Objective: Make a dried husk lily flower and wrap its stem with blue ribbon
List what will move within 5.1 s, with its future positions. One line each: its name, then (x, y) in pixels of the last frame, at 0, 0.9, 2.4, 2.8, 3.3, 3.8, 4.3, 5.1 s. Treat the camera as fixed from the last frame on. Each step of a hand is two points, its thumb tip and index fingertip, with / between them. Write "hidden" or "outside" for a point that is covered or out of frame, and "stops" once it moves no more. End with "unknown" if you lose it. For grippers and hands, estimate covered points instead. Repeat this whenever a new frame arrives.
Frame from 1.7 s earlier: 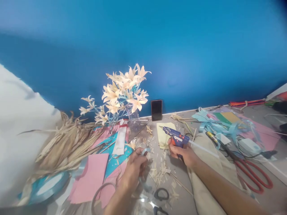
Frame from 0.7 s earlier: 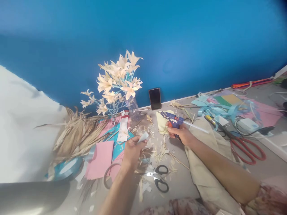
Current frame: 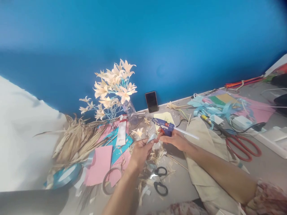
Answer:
light blue ribbon strip: (151, 139) (144, 146) (128, 163) (139, 153) (156, 142) (156, 150) (156, 151) (157, 156)
dried husk lily flower: (139, 133) hidden (105, 136) (120, 144) (135, 141) (136, 145) (136, 148) (139, 148)
left hand: (156, 140)/(158, 142) (142, 138)/(140, 143) (123, 146)/(126, 147) (144, 142)/(141, 143) (157, 141)/(153, 141) (157, 143)/(154, 143) (155, 142)/(152, 145) (159, 145)/(156, 148)

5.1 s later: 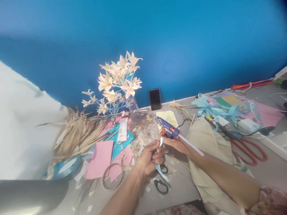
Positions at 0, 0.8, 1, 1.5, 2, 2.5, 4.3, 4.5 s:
blue hot glue gun: (168, 128) (172, 122) (169, 124) (164, 133) (164, 134) (163, 136) hidden (163, 136)
light blue ribbon strip: (160, 154) (154, 141) (154, 140) (142, 135) stops
dried husk lily flower: (141, 145) (138, 142) (137, 140) (129, 133) stops
left hand: (162, 143)/(159, 146) (156, 138)/(157, 144) (154, 137)/(156, 143) (145, 134)/(143, 140) (146, 134)/(145, 138) (145, 134)/(144, 141) stops
right hand: (161, 137)/(161, 133) (164, 129)/(164, 126) (162, 131)/(163, 131) (162, 139)/(160, 141) (160, 139)/(167, 146) (159, 141)/(166, 146) unknown

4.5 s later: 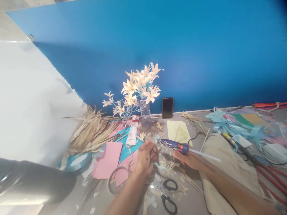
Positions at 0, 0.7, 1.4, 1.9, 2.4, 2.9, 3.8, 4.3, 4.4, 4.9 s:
blue hot glue gun: (177, 146) (183, 131) (176, 153) (179, 159) stops
light blue ribbon strip: (156, 141) (152, 141) (155, 143) (166, 146) (175, 146) (184, 146) (172, 155) stops
dried husk lily flower: (142, 137) (141, 137) (144, 136) (153, 140) (152, 141) (157, 135) (169, 139) (169, 140) (169, 140) (171, 141)
left hand: (157, 141)/(154, 149) (155, 140)/(151, 141) (157, 142)/(155, 140) (169, 148)/(165, 139) (161, 143)/(166, 148) (165, 146)/(165, 147) (172, 152)/(168, 148) stops
right hand: (172, 152)/(181, 161) (181, 139)/(183, 138) (181, 158)/(178, 152) (169, 149)/(168, 151) unknown

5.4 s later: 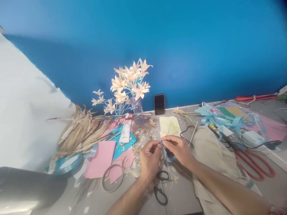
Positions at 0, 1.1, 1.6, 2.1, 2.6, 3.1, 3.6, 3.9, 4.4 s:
light blue ribbon strip: (164, 151) (165, 153) (168, 154) (170, 158) (167, 166) (163, 173) (164, 143) (168, 145) (162, 174)
dried husk lily flower: (163, 136) (166, 136) (168, 138) (172, 135) (171, 137) (175, 140) (170, 133) (174, 136) (178, 138)
left hand: (160, 146)/(162, 144) (160, 147)/(163, 147) (164, 150)/(167, 151) (163, 147)/(159, 148) (165, 145)/(163, 150) (175, 155)/(171, 153) (161, 141)/(159, 147) (163, 144)/(165, 150) (175, 149)/(172, 151)
right hand: (163, 142)/(161, 143) (163, 142)/(165, 145) (166, 144)/(168, 144) (168, 140)/(170, 142) (170, 142)/(170, 142) (174, 149)/(173, 148) (171, 141)/(172, 141) (174, 142)/(174, 142) (178, 143)/(175, 144)

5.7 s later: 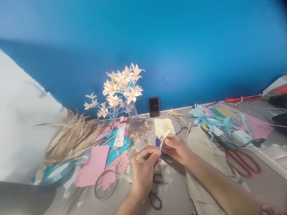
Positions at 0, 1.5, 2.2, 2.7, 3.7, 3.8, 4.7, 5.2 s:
blue hot glue gun: (160, 148) (166, 135) (162, 139) (162, 140) (161, 144) stops
light blue ribbon strip: (161, 148) (143, 136) (143, 140) (142, 139) (158, 148) (158, 148) (156, 151) (153, 154)
dried husk lily flower: (165, 134) (145, 128) (146, 129) (146, 129) (163, 137) stops
left hand: (160, 151)/(161, 155) (141, 141)/(143, 144) (142, 143)/(144, 145) (141, 142)/(142, 145) (154, 151)/(158, 154) (155, 151)/(159, 155) (156, 148)/(153, 156) (154, 152)/(156, 156)
right hand: (165, 141)/(163, 144) (165, 147)/(165, 149) (164, 150)/(164, 152) unknown

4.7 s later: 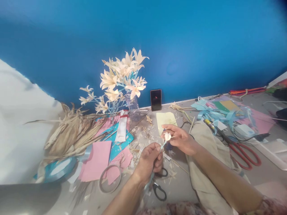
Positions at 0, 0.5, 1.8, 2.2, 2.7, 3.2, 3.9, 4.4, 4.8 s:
light blue ribbon strip: (161, 149) (158, 152) (167, 155) (161, 149) (166, 151) (161, 146) (150, 158) (150, 157) (155, 165)
dried husk lily flower: (168, 137) (169, 135) (172, 134) (167, 132) (171, 132) (166, 129) (155, 126) (143, 133) (158, 143)
left hand: (162, 146)/(159, 154) (159, 149)/(161, 153) (169, 152)/(166, 158) (163, 148)/(160, 155) (168, 151)/(165, 156) (161, 148)/(158, 154) (156, 146)/(153, 150) (154, 153)/(153, 154) (161, 152)/(160, 158)
right hand: (169, 143)/(162, 129) (165, 143)/(163, 129) (172, 141)/(165, 129) (168, 138)/(167, 130) (169, 138)/(169, 134) (168, 134)/(169, 136) (164, 141)/(163, 144) (159, 149)/(160, 150) (163, 145)/(164, 147)

